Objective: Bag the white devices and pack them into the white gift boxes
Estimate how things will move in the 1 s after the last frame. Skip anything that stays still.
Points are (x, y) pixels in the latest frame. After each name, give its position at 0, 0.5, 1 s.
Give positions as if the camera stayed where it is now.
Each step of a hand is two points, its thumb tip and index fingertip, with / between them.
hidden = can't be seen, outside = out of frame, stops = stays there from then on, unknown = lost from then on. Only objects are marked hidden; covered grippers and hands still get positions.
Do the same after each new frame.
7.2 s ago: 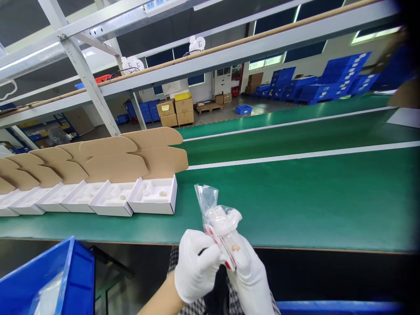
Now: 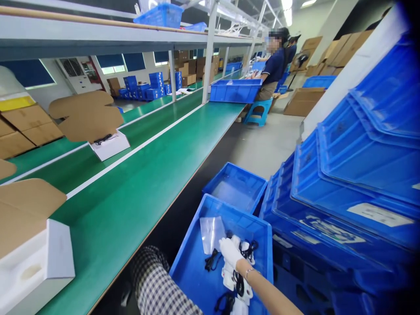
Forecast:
clear plastic bag: (212, 234) (207, 231) (202, 228)

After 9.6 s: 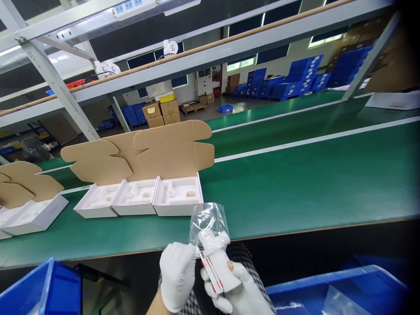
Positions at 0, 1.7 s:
white device with black cord: (217, 261) (207, 235)
left hand: (188, 249)/(195, 246) (193, 240)/(192, 223)
right hand: (224, 259)/(206, 272) (202, 246)/(220, 234)

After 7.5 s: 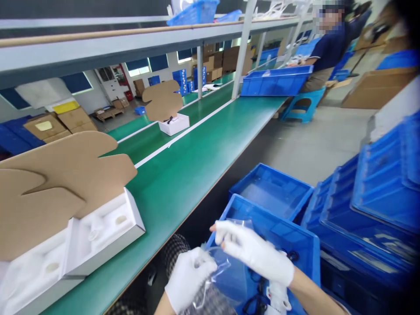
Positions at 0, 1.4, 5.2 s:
clear plastic bag: (224, 273) outside hidden
left hand: (216, 267)/(213, 269) (173, 300)/outside unknown
right hand: (221, 244)/(212, 236) (180, 299)/(196, 304) (100, 275)/(119, 268)

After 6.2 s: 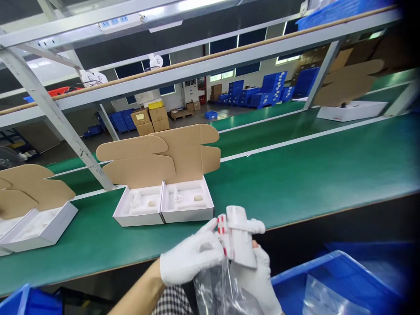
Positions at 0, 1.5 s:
clear plastic bag: (220, 291) (185, 190)
left hand: (218, 248)/(220, 258) (174, 212)/(178, 213)

